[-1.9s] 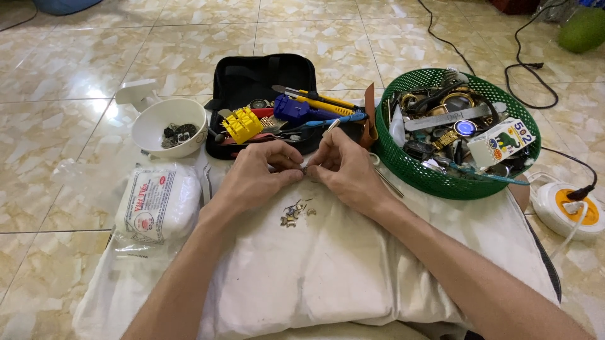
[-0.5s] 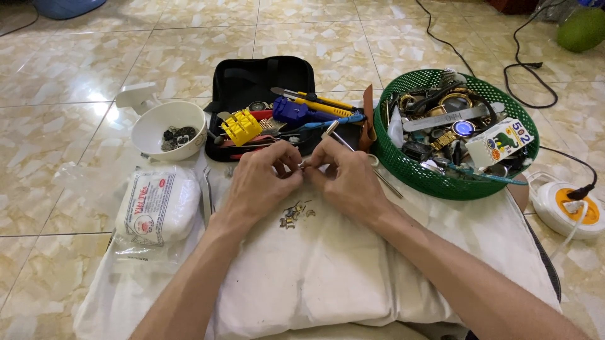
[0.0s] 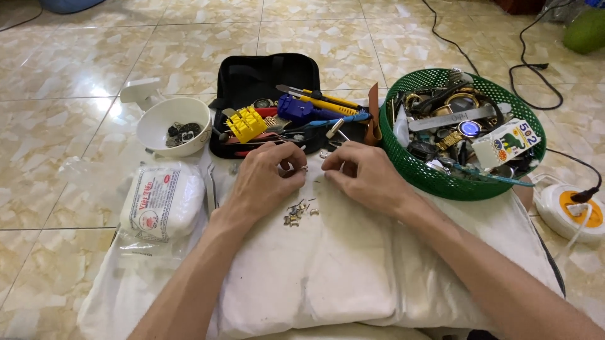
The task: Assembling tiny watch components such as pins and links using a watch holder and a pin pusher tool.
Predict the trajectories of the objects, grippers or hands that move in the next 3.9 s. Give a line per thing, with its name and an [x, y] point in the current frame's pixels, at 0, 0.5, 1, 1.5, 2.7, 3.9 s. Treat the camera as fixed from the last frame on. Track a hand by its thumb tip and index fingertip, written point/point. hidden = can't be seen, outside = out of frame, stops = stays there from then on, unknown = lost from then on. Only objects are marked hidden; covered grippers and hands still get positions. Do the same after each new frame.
left hand: [305, 175]/[301, 171] [304, 176]/[301, 170] [306, 174]/[304, 165] [304, 175]/[302, 164] [303, 175]/[300, 160] [302, 173]/[300, 158]
right hand: [331, 175]/[325, 171] [317, 183]/[319, 179] [327, 165]/[317, 165] [321, 162]/[310, 157] [322, 160]/[311, 156] [315, 166]/[306, 163]

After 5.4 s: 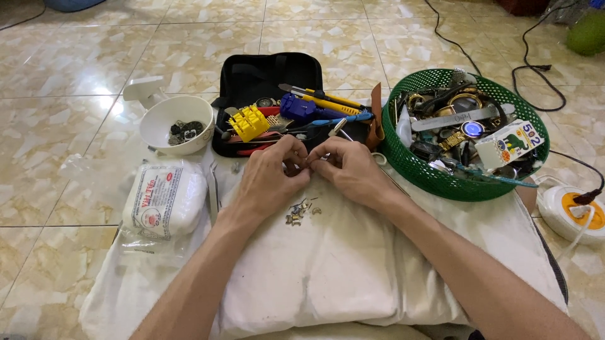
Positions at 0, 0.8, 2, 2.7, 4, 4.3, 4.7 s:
small watchmaker's hammer: [376, 165] [376, 165] [349, 138] [352, 132] [344, 164] stops
right hand: [315, 165]/[309, 165] [316, 166]/[309, 161] [351, 143]/[350, 143] [345, 129]/[338, 126] [350, 163]/[339, 160] stops

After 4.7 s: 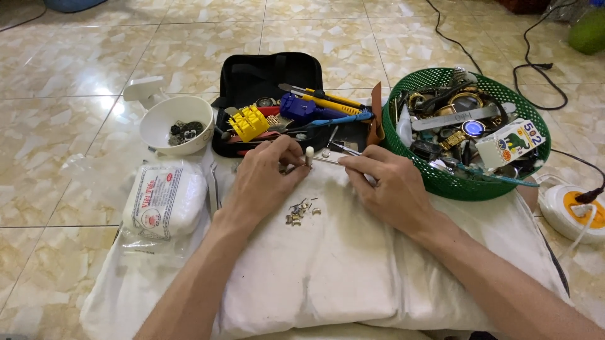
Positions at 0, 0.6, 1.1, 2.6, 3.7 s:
left hand: [307, 173]/[300, 161] [301, 171]/[301, 171] [300, 171]/[300, 173] [301, 171]/[301, 175] [301, 173]/[297, 171]

